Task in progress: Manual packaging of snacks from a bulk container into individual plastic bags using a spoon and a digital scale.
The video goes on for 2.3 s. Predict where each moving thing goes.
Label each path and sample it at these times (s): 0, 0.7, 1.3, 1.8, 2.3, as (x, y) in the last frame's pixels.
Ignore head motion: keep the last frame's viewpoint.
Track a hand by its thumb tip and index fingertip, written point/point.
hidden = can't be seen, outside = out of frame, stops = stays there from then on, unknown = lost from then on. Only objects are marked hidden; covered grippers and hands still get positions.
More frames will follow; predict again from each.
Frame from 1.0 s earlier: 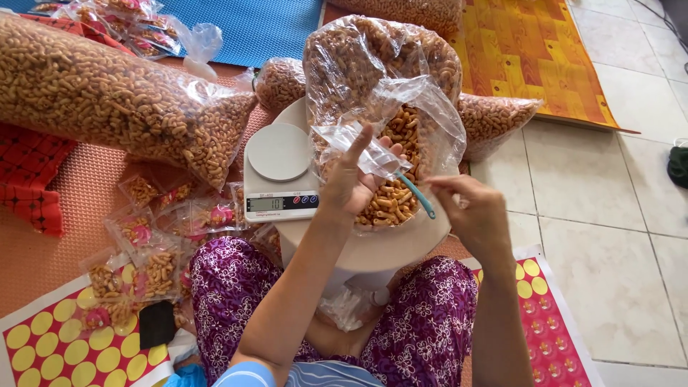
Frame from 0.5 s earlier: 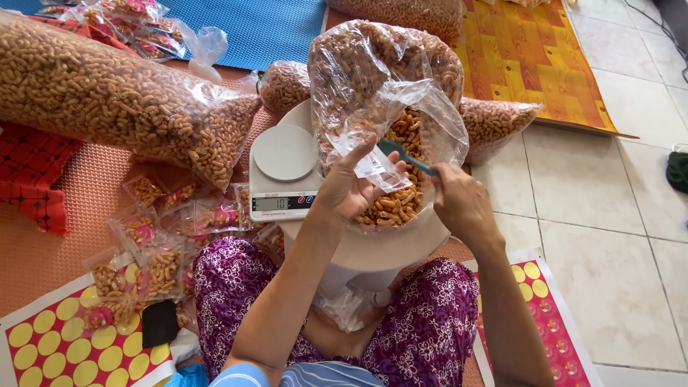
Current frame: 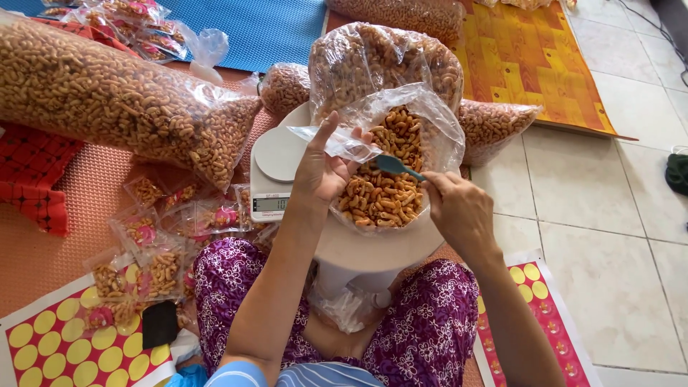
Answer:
teal spoon: (415, 174) (413, 171) (425, 167) (457, 161) (430, 147)
small clear plastic bag: (338, 143) (351, 146) (352, 140) (355, 141) (358, 139)
left hand: (328, 118)/(338, 129) (353, 123)/(362, 134) (351, 120)/(363, 127) (359, 119)/(367, 122) (362, 115)/(374, 125)
right hand: (424, 183)/(422, 178) (425, 170)/(420, 164) (440, 172)/(433, 163) (490, 163)/(477, 155) (453, 150)/(445, 141)

